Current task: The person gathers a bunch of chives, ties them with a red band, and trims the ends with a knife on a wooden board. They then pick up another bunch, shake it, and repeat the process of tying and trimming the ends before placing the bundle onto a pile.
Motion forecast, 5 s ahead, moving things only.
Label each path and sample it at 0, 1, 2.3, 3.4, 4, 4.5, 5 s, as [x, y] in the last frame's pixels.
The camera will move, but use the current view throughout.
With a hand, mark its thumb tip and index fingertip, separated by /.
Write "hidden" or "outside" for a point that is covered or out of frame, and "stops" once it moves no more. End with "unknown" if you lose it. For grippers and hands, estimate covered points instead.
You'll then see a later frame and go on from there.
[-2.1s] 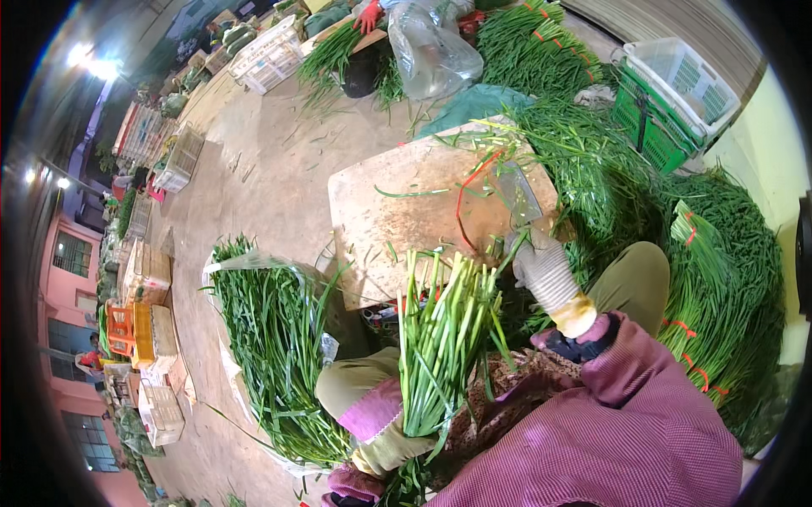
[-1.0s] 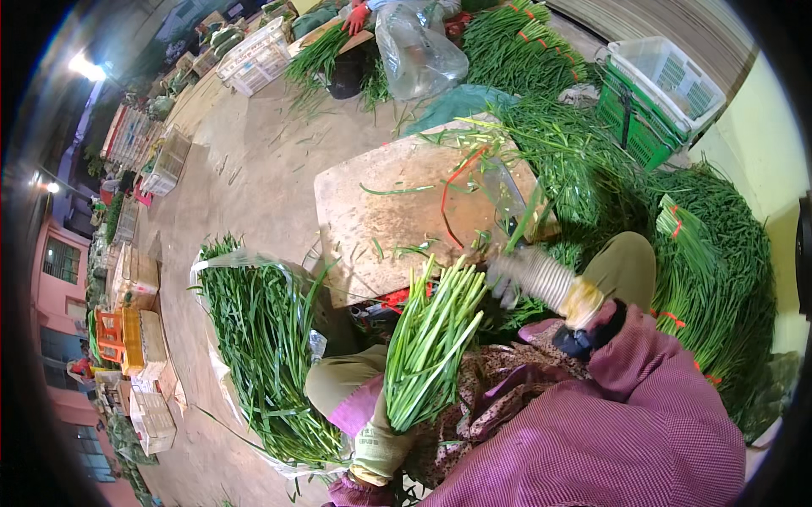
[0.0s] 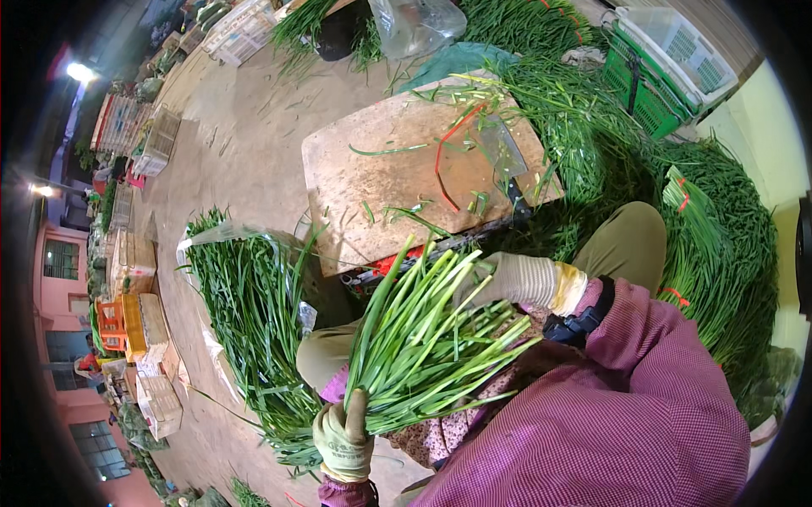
bunch of green chives: [409, 355] [405, 363] [393, 350] [362, 323] [386, 300] [400, 314] [397, 310]
left hand: [360, 419]/[356, 388] [349, 408]/[349, 395] [326, 399]/[319, 377] [321, 381]/[292, 344] [366, 396]/[361, 349] [390, 384]/[377, 350] [389, 393]/[382, 359]
right hand: [469, 299]/[460, 290] [562, 122]/[561, 126] [527, 187]/[518, 199] [595, 169]/[588, 179] [466, 171]/[459, 165] [415, 222]/[445, 222] [499, 134]/[494, 140]

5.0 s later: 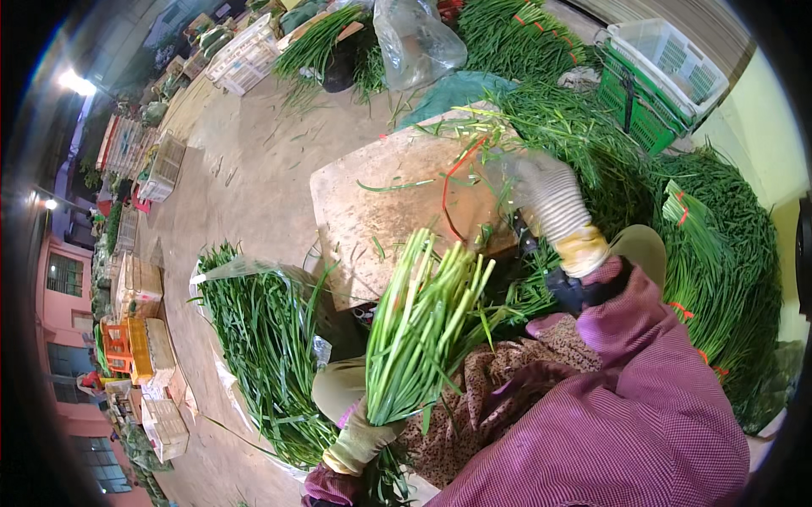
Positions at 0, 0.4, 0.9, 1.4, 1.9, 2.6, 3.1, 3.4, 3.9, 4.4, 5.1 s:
bunch of green chives: [412, 342] [407, 343] [411, 352] [413, 352] [416, 355] [421, 352] [413, 355] [417, 358] [420, 357] [417, 359] [412, 360]
left hand: [406, 421]/[398, 388] [410, 430]/[407, 393] [402, 432]/[406, 413] [421, 430]/[419, 404] [423, 432]/[420, 402] [412, 428]/[415, 409] [401, 429]/[412, 424] [394, 433]/[407, 427] [385, 445]/[396, 415] [391, 441]/[396, 415] [382, 442]/[398, 429]
right hand: [506, 173]/[502, 178] [485, 241]/[486, 254] [512, 214]/[512, 217] [450, 313]/[470, 297] [468, 243]/[482, 258] [518, 187]/[529, 189] [464, 283]/[480, 288] [476, 235]/[485, 237] [471, 271]/[479, 267] [464, 276]/[471, 276] [489, 262]/[491, 250]

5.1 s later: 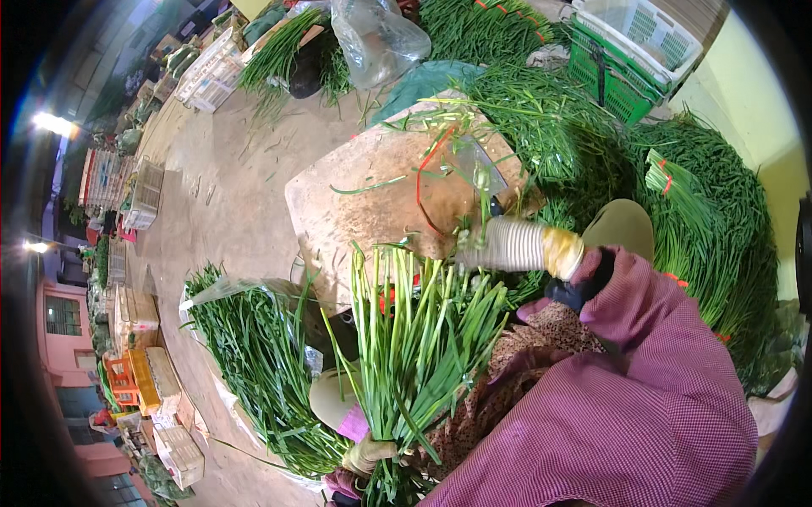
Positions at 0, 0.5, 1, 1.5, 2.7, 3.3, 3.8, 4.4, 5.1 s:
bunch of green chives: [406, 357] [402, 360] [408, 365] [437, 371] [414, 367] [406, 364] [402, 363] [365, 350] [378, 359]
left hand: [386, 442]/[401, 428] [396, 443]/[406, 425] [407, 443]/[408, 429] [414, 456]/[427, 432] [397, 450]/[413, 440] [395, 447]/[410, 437] [389, 445]/[404, 437] [379, 446]/[396, 440] [371, 442]/[392, 441]
right hand: [471, 252]/[472, 239] [448, 296]/[470, 276] [484, 220]/[488, 216] [459, 268]/[443, 269] [507, 178]/[504, 183] [494, 208]/[506, 208] [471, 252]/[479, 265] [484, 289]/[486, 271] [486, 305]/[493, 298]

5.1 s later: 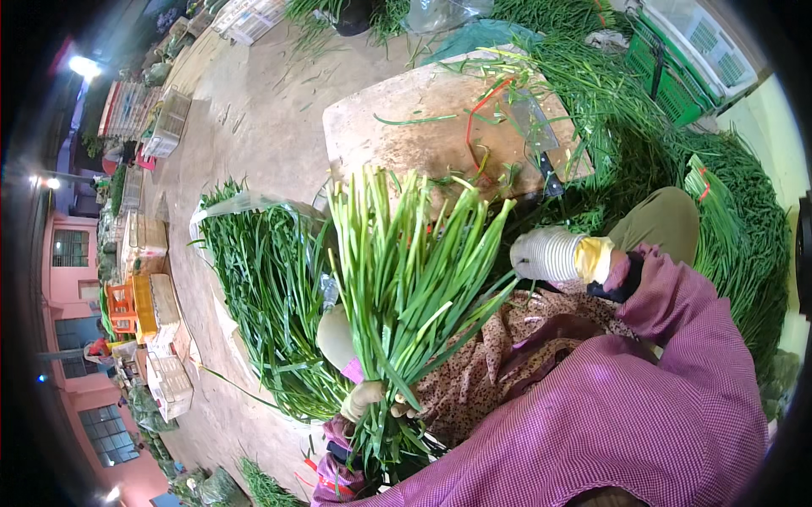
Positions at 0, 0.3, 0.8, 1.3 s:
bunch of green chives: [400, 298] [403, 295] [417, 303] [388, 289]
left hand: [377, 390]/[399, 392] [381, 386]/[411, 396] [394, 393]/[417, 401] [376, 389]/[396, 390]
right hand: [522, 258]/[529, 254] [466, 310]/[465, 289] [502, 206]/[493, 187] [509, 302]/[513, 300]

